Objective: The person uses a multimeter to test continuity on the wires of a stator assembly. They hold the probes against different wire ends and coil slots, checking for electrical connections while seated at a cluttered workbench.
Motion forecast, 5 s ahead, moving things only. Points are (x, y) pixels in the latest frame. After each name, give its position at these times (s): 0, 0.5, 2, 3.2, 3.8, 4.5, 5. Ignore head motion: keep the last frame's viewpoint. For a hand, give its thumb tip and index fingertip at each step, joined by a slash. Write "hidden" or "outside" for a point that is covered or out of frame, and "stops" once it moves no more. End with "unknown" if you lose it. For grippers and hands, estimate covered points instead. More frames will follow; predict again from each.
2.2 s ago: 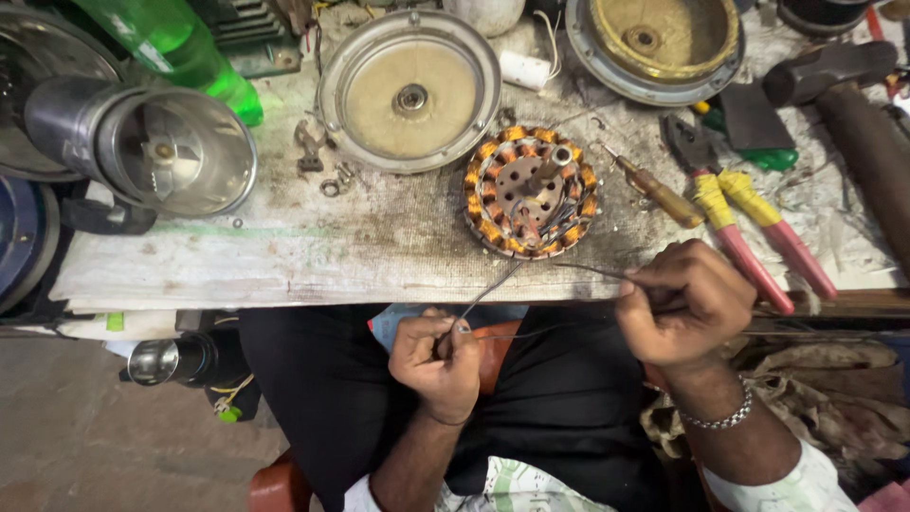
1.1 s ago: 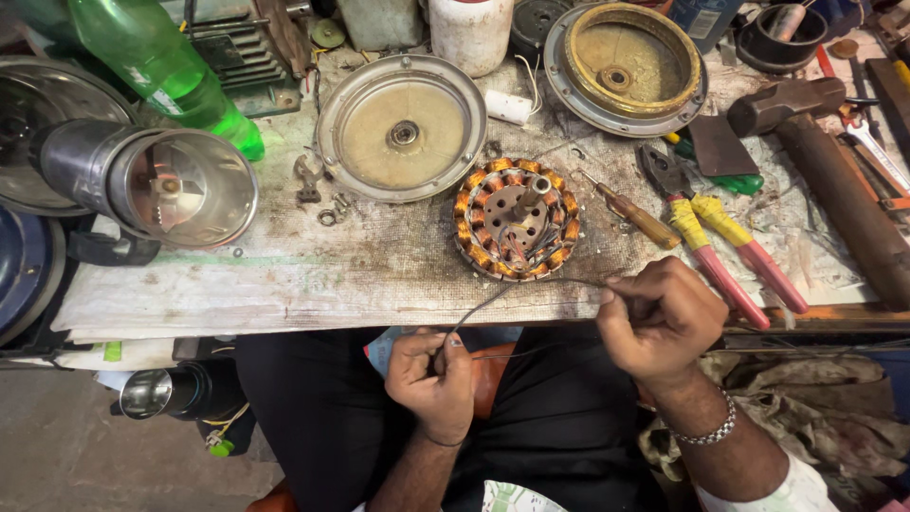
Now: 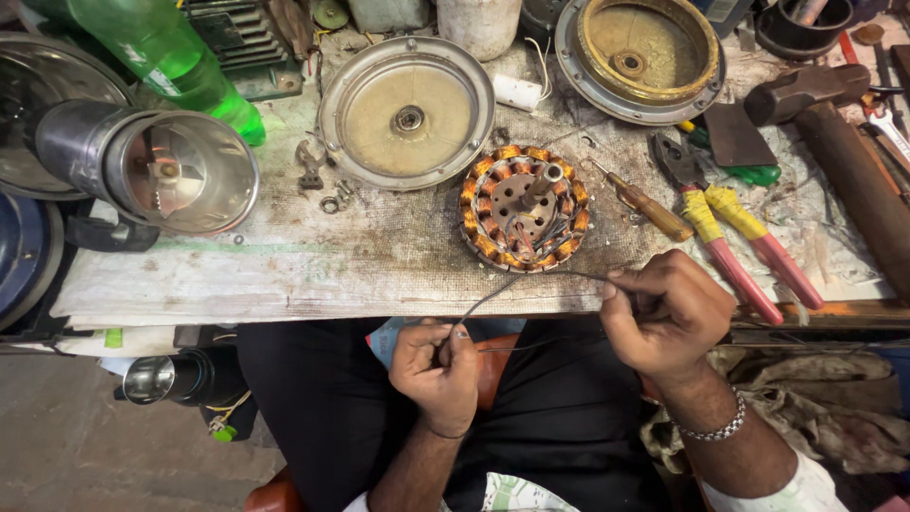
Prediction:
black test probe wire: (465, 316) (462, 315) (454, 319) (453, 323) (455, 328) (465, 344) (464, 344)
black test probe wire: (603, 279) (598, 287) (600, 284) (586, 297) (588, 301) (597, 321) (593, 322)
left hand: (461, 330)/(447, 331) (459, 328)/(446, 331) (450, 331)/(437, 334) (450, 336)/(437, 338) (450, 340)/(439, 344) (462, 355)/(450, 358) (460, 355)/(449, 358)
right hand: (614, 278)/(621, 276) (604, 286)/(615, 282) (615, 283)/(625, 287) (595, 293)/(603, 292) (596, 297)/(606, 298) (604, 320)/(617, 319) (602, 321)/(609, 318)

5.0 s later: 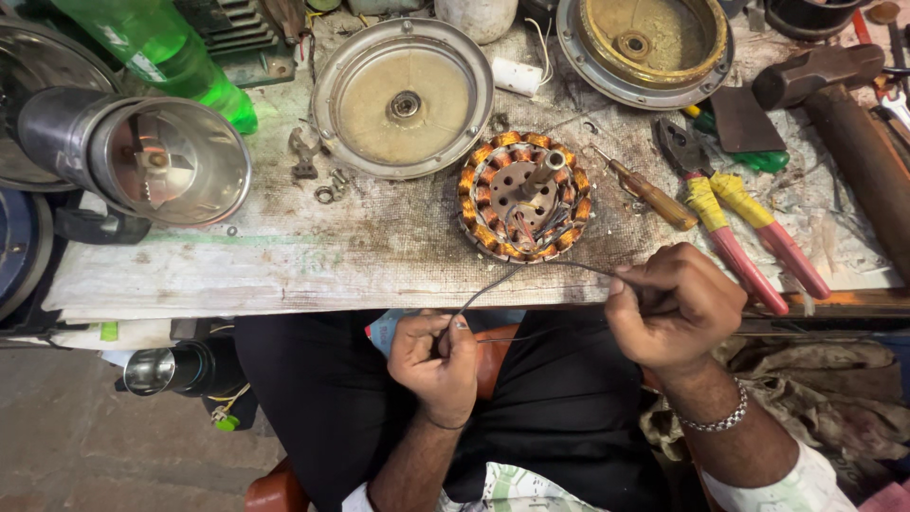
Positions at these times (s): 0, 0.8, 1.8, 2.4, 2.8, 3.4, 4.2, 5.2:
black test probe wire: (464, 307) (463, 307) (463, 308) (455, 308) (446, 307) (444, 308) (443, 310) (476, 245)
black test probe wire: (610, 274) (615, 282) (602, 281) (617, 283) (586, 276) (580, 283) (586, 272) (638, 245)
left hand: (458, 320)/(447, 322) (459, 322)/(448, 323) (459, 321)/(448, 323) (451, 322)/(437, 323) (443, 319)/(429, 321) (440, 320)/(426, 322) (439, 323)/(425, 325) (480, 260)/(472, 255)
right hand: (620, 273)/(629, 269) (628, 278)/(641, 281) (611, 277)/(629, 285) (631, 278)/(644, 279) (596, 271)/(609, 274) (591, 275)/(602, 275) (597, 273)/(608, 275) (648, 242)/(657, 240)

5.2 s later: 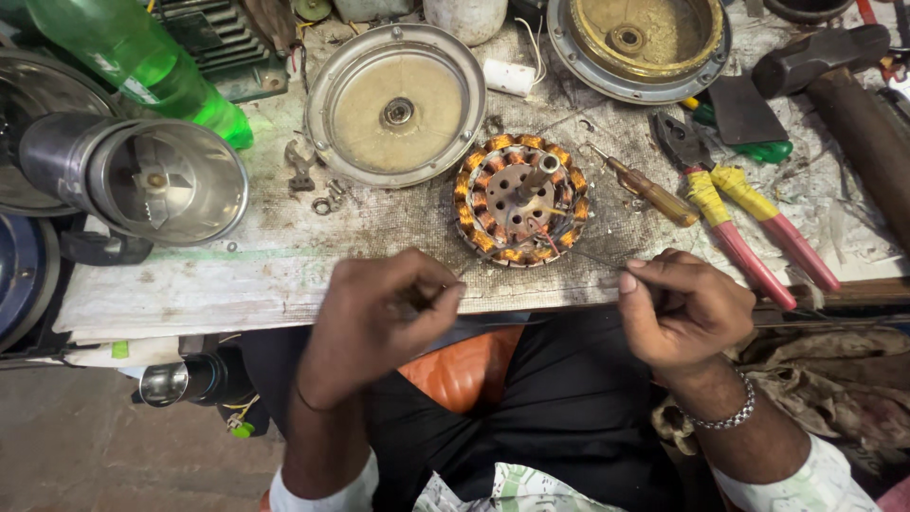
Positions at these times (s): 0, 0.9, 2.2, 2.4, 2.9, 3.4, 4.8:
black test probe wire: (455, 279) (408, 240) (442, 201) (440, 205) (441, 210) (442, 211) (443, 224)
black test probe wire: (621, 269) (592, 257) (602, 191) (598, 189) (592, 190) (596, 197) (596, 219)
left hand: (459, 293)/(450, 290) (405, 258)/(396, 248) (431, 230)/(431, 200) (429, 233)/(429, 202) (431, 238)/(432, 207) (429, 239)/(432, 208) (435, 253)/(434, 226)
right hand: (631, 265)/(641, 263) (604, 257)/(614, 254) (597, 193)/(610, 188) (606, 194)/(620, 187) (593, 197)/(600, 198) (608, 202)/(606, 203) (609, 222)/(607, 219)

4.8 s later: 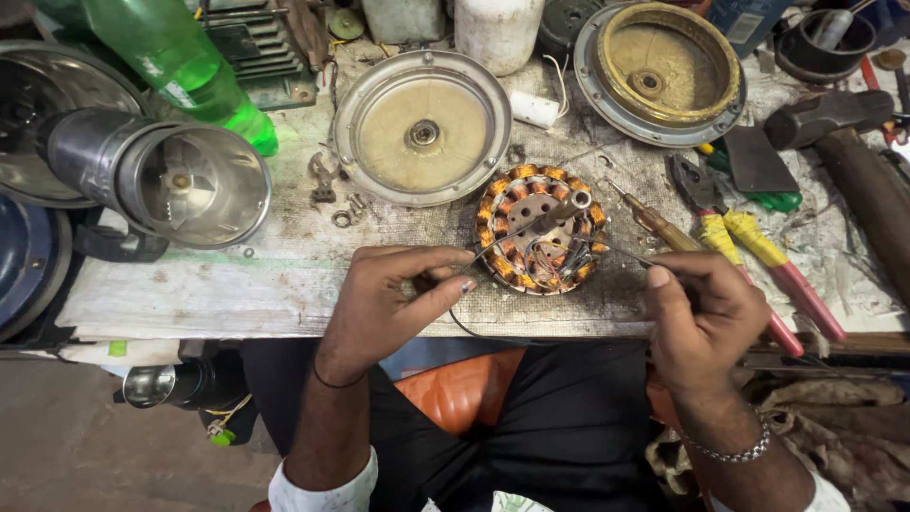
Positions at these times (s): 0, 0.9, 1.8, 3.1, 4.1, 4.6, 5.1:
right hand: (660, 266)/(658, 263) (654, 262)/(652, 262) (656, 261)/(653, 259) (662, 260)/(659, 257) (663, 260)/(660, 258) (651, 265)/(651, 269) (642, 260)/(642, 261)

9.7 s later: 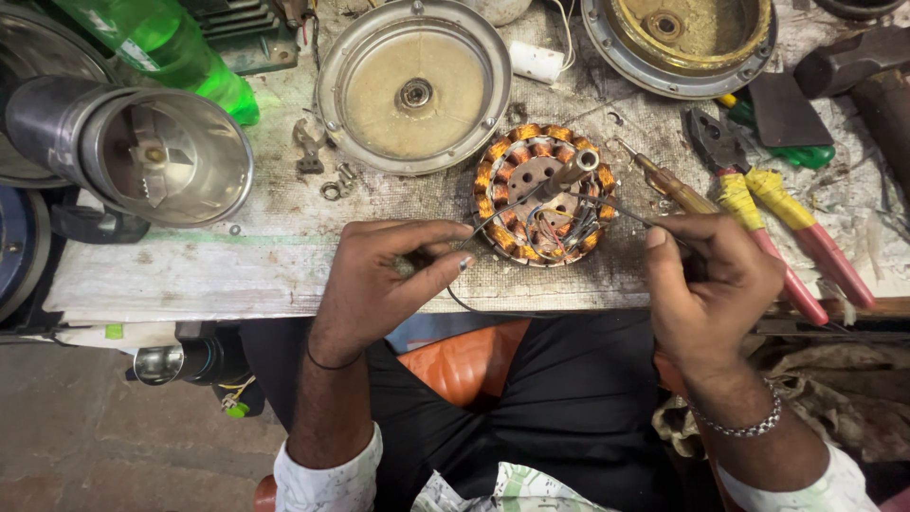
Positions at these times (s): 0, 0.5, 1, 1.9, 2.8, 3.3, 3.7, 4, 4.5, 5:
black test probe wire: (476, 230) (476, 228) (466, 231) (469, 232) (460, 229) (460, 220) (451, 224) (458, 237) (457, 228) (453, 228)
black test probe wire: (644, 220) (650, 222) (648, 218) (672, 240) (664, 233) stops
left hand: (463, 264)/(464, 229) (466, 261)/(467, 228) (448, 258)/(454, 231) (453, 257)/(457, 231) (441, 253)/(446, 228) (439, 246)/(447, 221) (438, 246)/(441, 222) (441, 261)/(446, 235) (438, 252)/(443, 227) (431, 250)/(439, 226)
right hand: (661, 230)/(662, 237) (664, 229)/(664, 233) (665, 226)/(664, 231) (694, 242)/(686, 250) (681, 236)/(680, 242) (683, 232)/(682, 235) (683, 235)/(682, 243) stops

